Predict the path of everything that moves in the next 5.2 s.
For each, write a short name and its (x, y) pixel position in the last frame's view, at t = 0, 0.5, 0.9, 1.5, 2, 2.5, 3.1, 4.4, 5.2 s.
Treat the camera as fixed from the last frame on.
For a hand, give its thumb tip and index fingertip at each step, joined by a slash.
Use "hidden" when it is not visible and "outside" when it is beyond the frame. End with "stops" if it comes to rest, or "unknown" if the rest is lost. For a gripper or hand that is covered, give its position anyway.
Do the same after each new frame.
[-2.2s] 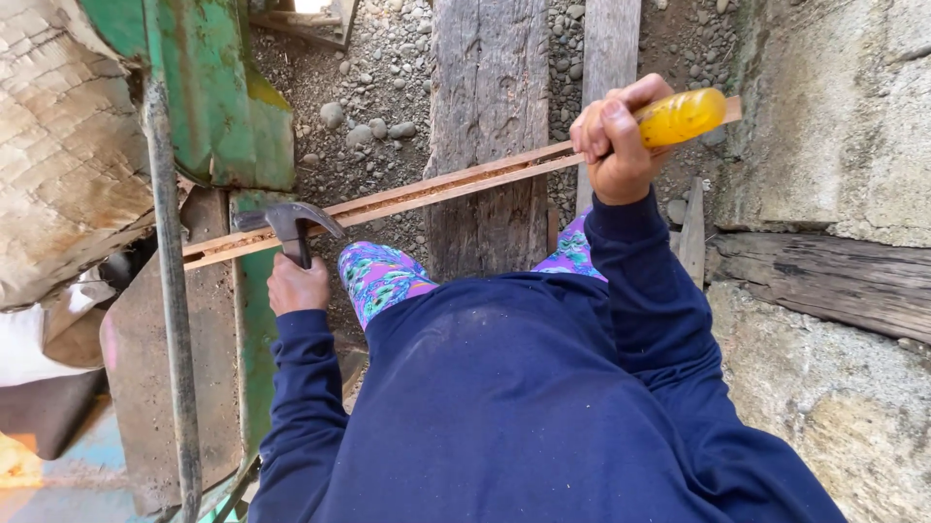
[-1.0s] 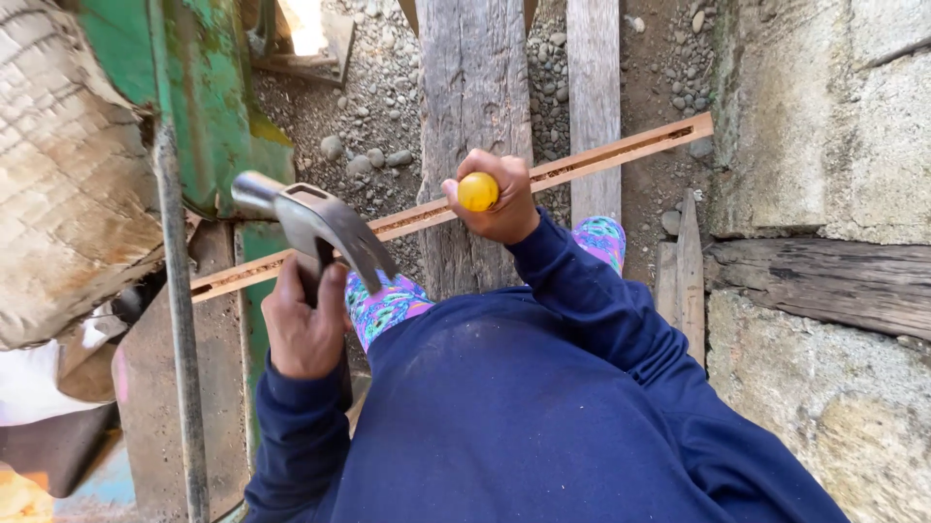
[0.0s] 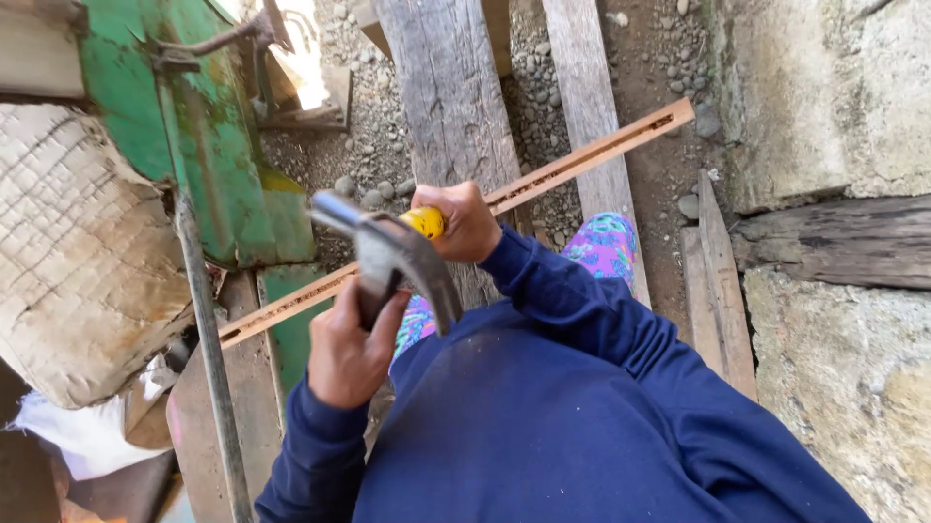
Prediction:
claw hammer: (380, 264) (361, 273) (348, 271) (350, 270) (347, 271) (349, 271) (352, 278) (226, 358) (357, 283)
yellow-handled chisel: (433, 222) (425, 231) (430, 225) (440, 213) (440, 213) (440, 213) (440, 213) (408, 230) (405, 239)
left hand: (403, 292)/(385, 277) (381, 296)/(376, 298) (365, 286)/(355, 298) (371, 284)/(353, 301) (373, 286)/(353, 300) (370, 284)/(351, 303) (370, 292)/(352, 309) (294, 338)/(282, 337) (387, 308)/(372, 314)
right hand: (401, 239)/(421, 218) (398, 234)/(421, 215) (410, 241)/(415, 210) (502, 387)/(417, 330) (514, 318)/(469, 280) (504, 413)/(470, 378) (549, 295)/(570, 293) (364, 232)/(391, 224) (366, 238)/(389, 226)

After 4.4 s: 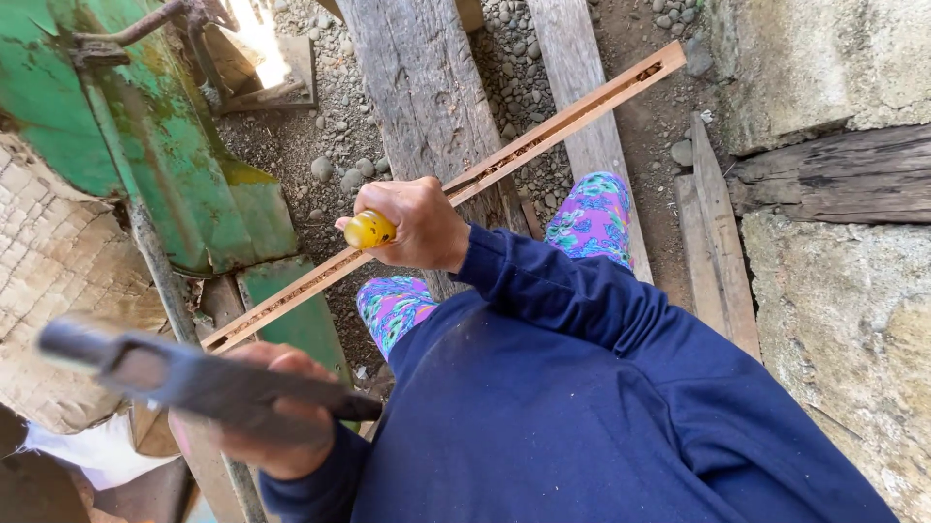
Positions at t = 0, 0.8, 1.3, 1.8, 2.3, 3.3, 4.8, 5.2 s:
claw hammer: (211, 385) (342, 282) (348, 279) (308, 307) (318, 300) (318, 303) (367, 254) (173, 447)
yellow-handled chisel: (384, 227) (382, 236) (373, 244) (374, 252) (377, 233) (472, 132) (409, 210) (410, 215)
left hand: (279, 354)/(267, 354) (376, 305)/(361, 313) (377, 299)/(360, 305) (336, 319)/(329, 330) (347, 316)/(333, 328) (347, 319)/(330, 330) (398, 297)/(369, 291) (265, 403)/(293, 393)
right hand: (340, 231)/(367, 219) (343, 237)/(366, 221) (349, 250)/(358, 236) (354, 273)/(344, 256) (352, 255)/(360, 218) (458, 126)/(469, 127) (371, 241)/(388, 209) (377, 240)/(386, 214)

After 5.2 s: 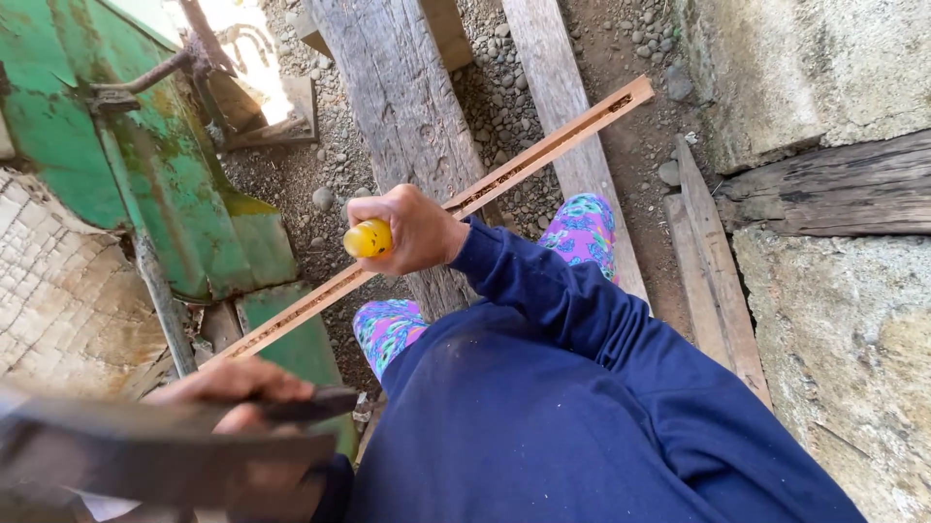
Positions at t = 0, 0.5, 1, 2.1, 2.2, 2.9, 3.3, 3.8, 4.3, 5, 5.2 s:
claw hammer: (160, 450) (159, 457) (234, 341) (315, 326) (298, 330) (296, 311) stops
yellow-handled chisel: (384, 235) (378, 238) (369, 234) (366, 268) (366, 278) (368, 280) (344, 247) (370, 279) (369, 280) (361, 289) (362, 287)
left hand: (247, 411)/(275, 403) (243, 389)/(244, 385) (297, 350)/(287, 343) (343, 331)/(334, 339) (327, 332)/(321, 339) (323, 322)/(313, 331) stops
right hand: (358, 260)/(366, 236) (354, 261)/(362, 234) (343, 260)/(353, 228) (341, 298)/(346, 269) (350, 304)/(340, 282) (348, 312)/(337, 290) (329, 254)/(322, 242) (363, 310)/(359, 298) (357, 305)/(342, 283) (354, 316)/(338, 294) (358, 311)/(342, 291)

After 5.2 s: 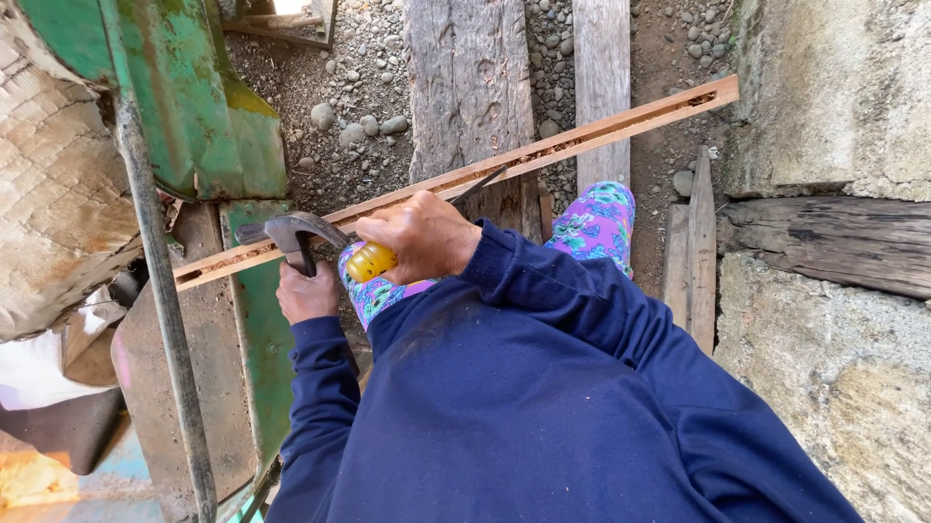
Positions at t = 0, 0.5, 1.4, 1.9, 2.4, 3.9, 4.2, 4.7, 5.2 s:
claw hammer: (292, 243) (294, 244) (356, 258) (316, 272) (253, 383) (291, 258) (292, 256) (290, 260) (287, 263)
yellow-handled chisel: (397, 243) (399, 242) (423, 219) (417, 212) (415, 215) (387, 227) (400, 212) (389, 242) (401, 236)
left hand: (318, 262)/(302, 269) (319, 263)/(305, 271) (378, 297)/(352, 296) (358, 324)/(339, 317) (342, 381)/(298, 355) (318, 278)/(301, 289) stops
right hand: (385, 267)/(376, 242) (381, 267)/(379, 239) (378, 241)/(399, 212) (382, 233)/(402, 206) (382, 237)/(404, 210) (358, 250)/(359, 226) (376, 218)/(382, 204) (370, 258)/(362, 239) (378, 258)/(374, 230)

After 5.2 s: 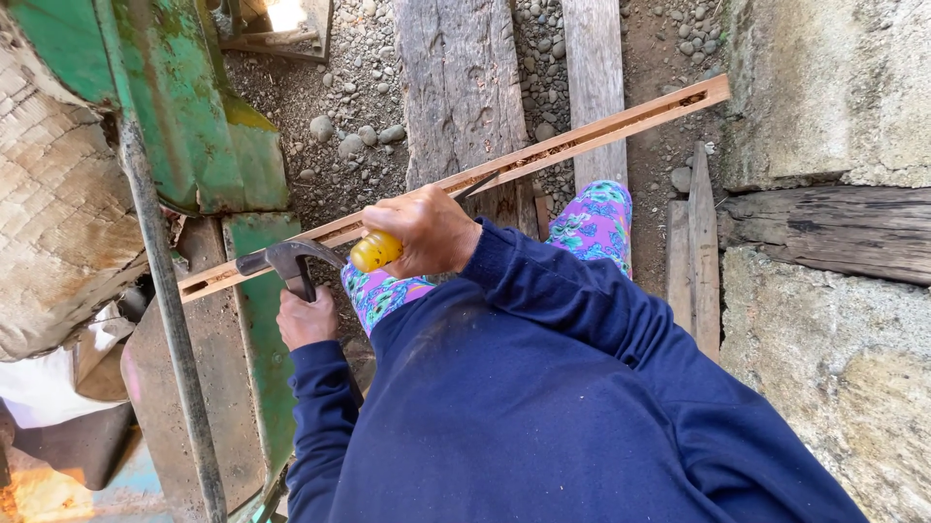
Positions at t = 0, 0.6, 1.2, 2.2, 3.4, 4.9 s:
claw hammer: (291, 269) (289, 268) (451, 214) (381, 241) (350, 257) (310, 257)
yellow-handled chisel: (399, 235) (504, 156) (486, 170) (437, 200) (423, 208) (385, 225)
left hand: (319, 287)/(303, 297) (318, 281)/(311, 294) (464, 259)/(427, 232) (406, 284)/(381, 262) (378, 282)/(360, 277) (334, 271)/(312, 289)
right hand: (377, 258)/(372, 231) (457, 162)/(477, 163) (442, 187)/(449, 170) (397, 234)/(421, 196) (387, 225)/(412, 201) (362, 250)/(356, 230)

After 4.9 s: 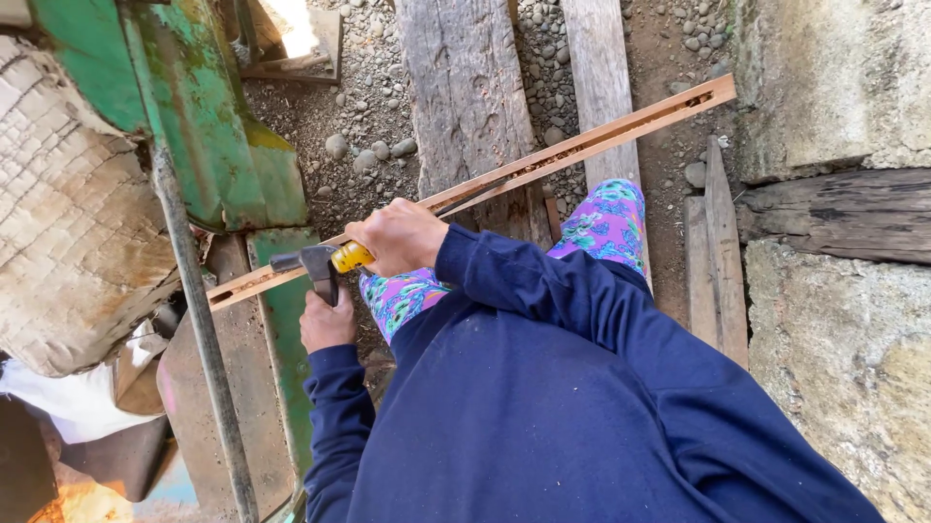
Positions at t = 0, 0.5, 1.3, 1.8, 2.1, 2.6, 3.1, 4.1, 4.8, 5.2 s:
claw hammer: (320, 270) (318, 268) (338, 292) (357, 284) (306, 281) (313, 274) (312, 277) (311, 282) (301, 286) (278, 297)
yellow-handled chisel: (390, 237) (394, 239) (402, 238) (411, 235) (408, 233) (403, 229) (534, 160) (574, 145) (544, 164) (511, 169)
left hand: (344, 283)/(323, 302) (338, 281)/(317, 300) (363, 305)/(360, 316) (378, 304)/(366, 313) (333, 295)/(321, 300) (339, 294)/(322, 308) (335, 298)/(319, 312) (334, 304)/(318, 317) (325, 305)/(308, 320) (305, 316)/(292, 330)
right hand: (368, 262)/(362, 242) (372, 259)/(367, 235) (379, 257)/(386, 236) (380, 254)/(382, 233) (381, 252)/(385, 232) (382, 245)/(382, 228) (492, 163)/(500, 166) (551, 133)/(565, 127) (515, 164)/(524, 153) (474, 171)/(484, 167)

